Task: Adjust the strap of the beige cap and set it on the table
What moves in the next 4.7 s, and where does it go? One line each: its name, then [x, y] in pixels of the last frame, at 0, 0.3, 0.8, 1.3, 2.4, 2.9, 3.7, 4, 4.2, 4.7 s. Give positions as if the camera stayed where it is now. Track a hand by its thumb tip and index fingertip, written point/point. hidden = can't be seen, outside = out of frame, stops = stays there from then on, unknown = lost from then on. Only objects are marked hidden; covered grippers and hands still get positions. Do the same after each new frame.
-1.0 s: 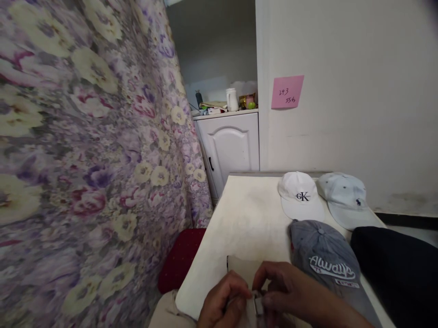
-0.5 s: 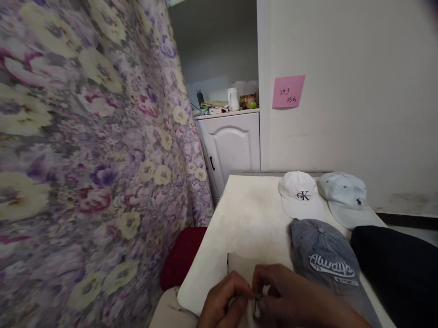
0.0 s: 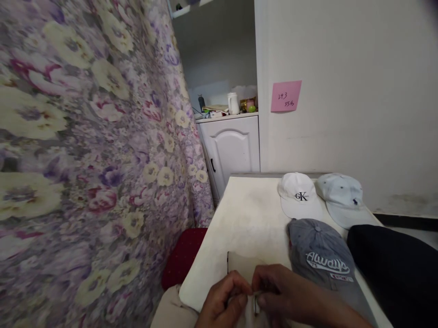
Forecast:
beige cap: [252, 292] [254, 293] [255, 292] [257, 294] [257, 298] [261, 300] [268, 300] stops
left hand: [248, 295]/[247, 303] [251, 294]/[250, 301] [253, 288]/[251, 299] [255, 290]/[253, 303] [255, 306]/[255, 317] [257, 299]/[259, 311] [270, 317]/[271, 298] [273, 315]/[274, 296] [271, 315]/[273, 294] [270, 311]/[270, 296]
right hand: [265, 307]/[259, 301] [268, 309]/[263, 304] [268, 324]/[263, 302] [270, 320]/[266, 304] [270, 315]/[266, 306] [269, 316]/[270, 312] [270, 301]/[279, 308] [276, 307]/[280, 311] [279, 314]/[278, 312] [273, 311]/[271, 303]

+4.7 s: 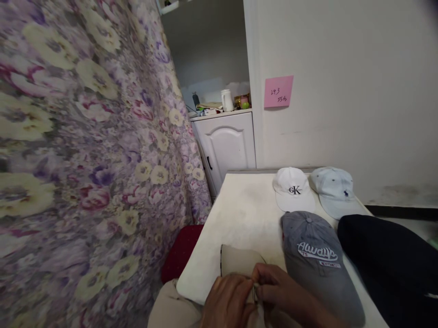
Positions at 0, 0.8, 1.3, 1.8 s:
left hand: [254, 298]/[254, 285] [252, 303]/[256, 288] [255, 307]/[254, 289] [246, 308]/[257, 293]

